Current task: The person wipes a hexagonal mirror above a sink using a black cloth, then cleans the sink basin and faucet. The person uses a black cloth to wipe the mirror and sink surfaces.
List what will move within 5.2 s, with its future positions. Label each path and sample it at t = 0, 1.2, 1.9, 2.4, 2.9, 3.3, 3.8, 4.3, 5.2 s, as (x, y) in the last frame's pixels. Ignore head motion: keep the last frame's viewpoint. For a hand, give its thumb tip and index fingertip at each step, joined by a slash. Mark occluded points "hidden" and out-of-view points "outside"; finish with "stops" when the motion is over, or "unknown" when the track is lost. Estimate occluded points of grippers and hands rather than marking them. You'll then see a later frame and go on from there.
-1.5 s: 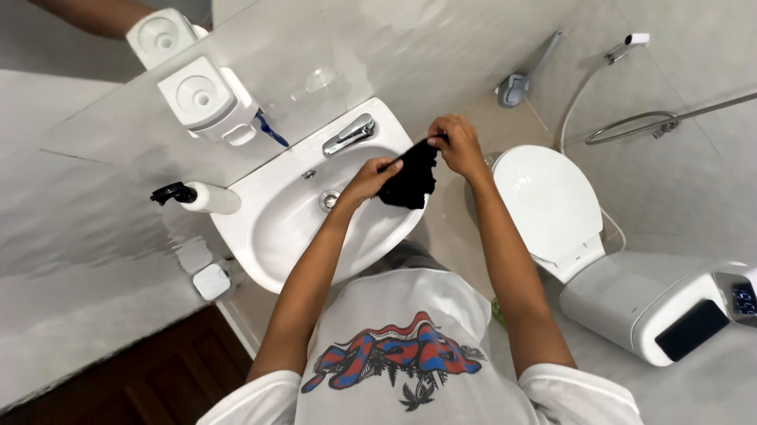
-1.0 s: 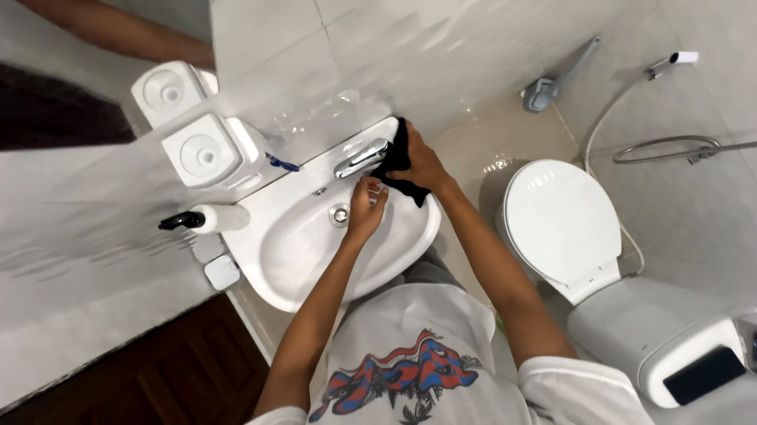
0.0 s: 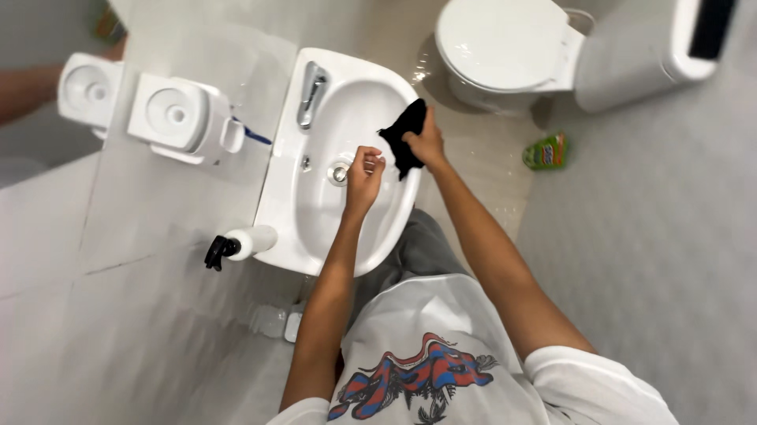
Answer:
black cloth: (405, 137) (338, 77) (389, 86) (408, 150) (401, 193) (407, 153) (346, 78) (392, 93) (396, 214)
left hand: (384, 158)/(381, 153) (353, 112)/(347, 106) (380, 103)/(376, 97) (390, 173)/(386, 166) (385, 205)/(382, 197) (393, 159)/(391, 154) (366, 111)/(363, 106) (399, 102)/(396, 99) (381, 220)/(377, 212)
right hand: (406, 136)/(429, 104) (352, 92)/(314, 38) (386, 91)/(366, 51) (406, 148)/(424, 118) (396, 185)/(434, 161) (403, 148)/(422, 120) (356, 92)/(325, 38) (392, 97)/(384, 61) (392, 212)/(426, 189)

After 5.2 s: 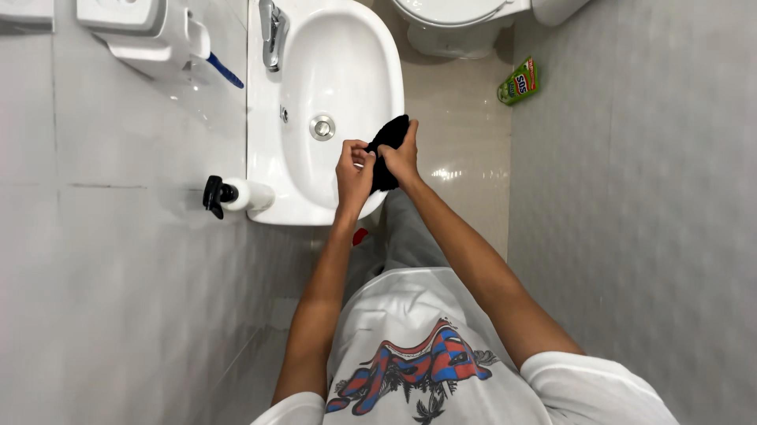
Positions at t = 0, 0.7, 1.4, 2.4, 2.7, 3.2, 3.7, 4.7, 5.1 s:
black cloth: (387, 151) (389, 128) (295, 20) (387, 133) (387, 155) (387, 144) (357, 45) (367, 43) (392, 135)
left hand: (372, 154)/(367, 147) (378, 111)/(374, 106) (338, 58)/(334, 53) (378, 148)/(376, 148) (373, 167)/(369, 165) (376, 150)/(372, 148) (358, 78)/(357, 78) (372, 85)/(370, 85) (384, 139)/(381, 139)
right hand: (382, 149)/(410, 119) (382, 117)/(400, 90) (309, 37)/outside (383, 133)/(408, 101) (379, 158)/(407, 126) (378, 145)/(410, 113) (357, 47)/(361, 10) (360, 44)/outside (379, 134)/(406, 109)

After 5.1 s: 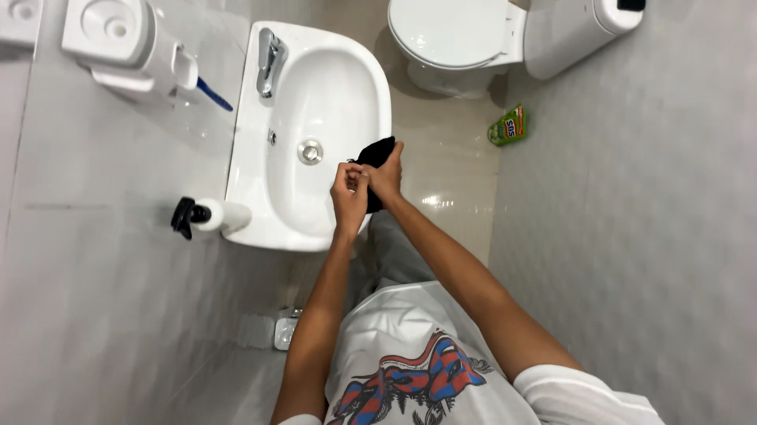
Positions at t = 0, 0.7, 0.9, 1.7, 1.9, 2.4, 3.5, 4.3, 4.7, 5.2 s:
black cloth: (375, 168) (373, 162) (373, 127) (303, 53) (330, 63) (374, 103) (332, 245) (286, 257) (305, 245) (347, 234)
left hand: (365, 172)/(362, 171) (360, 168)/(356, 165) (358, 143)/(355, 141) (340, 92)/(337, 90) (355, 98)/(353, 96) (348, 174)/(343, 174) (324, 257)/(312, 254) (313, 275)/(308, 276) (320, 278)/(316, 278) (321, 257)/(312, 259)
right hand: (362, 165)/(391, 145) (364, 156)/(393, 132) (368, 119)/(398, 85) (312, 66)/(280, 11) (332, 71)/(319, 17) (367, 116)/(368, 73) (333, 241)/(311, 226) (275, 263)/(285, 217) (303, 260)/(310, 228) (354, 252)/(325, 227)

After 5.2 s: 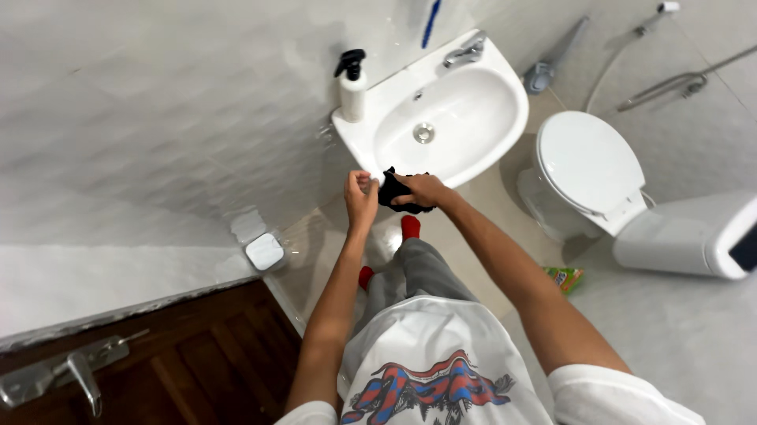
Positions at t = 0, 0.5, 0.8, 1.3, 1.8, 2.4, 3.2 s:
black cloth: (400, 191) (435, 182) (443, 160) (436, 161) (433, 167) (389, 154) (417, 179)
left hand: (375, 180)/(368, 176) (393, 148)/(360, 141) (389, 142)/(361, 136) (390, 144)/(364, 136) (389, 142)/(359, 138) (396, 141)/(364, 135) (389, 146)/(361, 140)
right hand: (394, 205)/(391, 174) (427, 184)/(437, 170) (436, 180)/(433, 142) (440, 178)/(412, 164) (440, 179)/(408, 171) (371, 156)/(386, 143) (431, 190)/(406, 171)

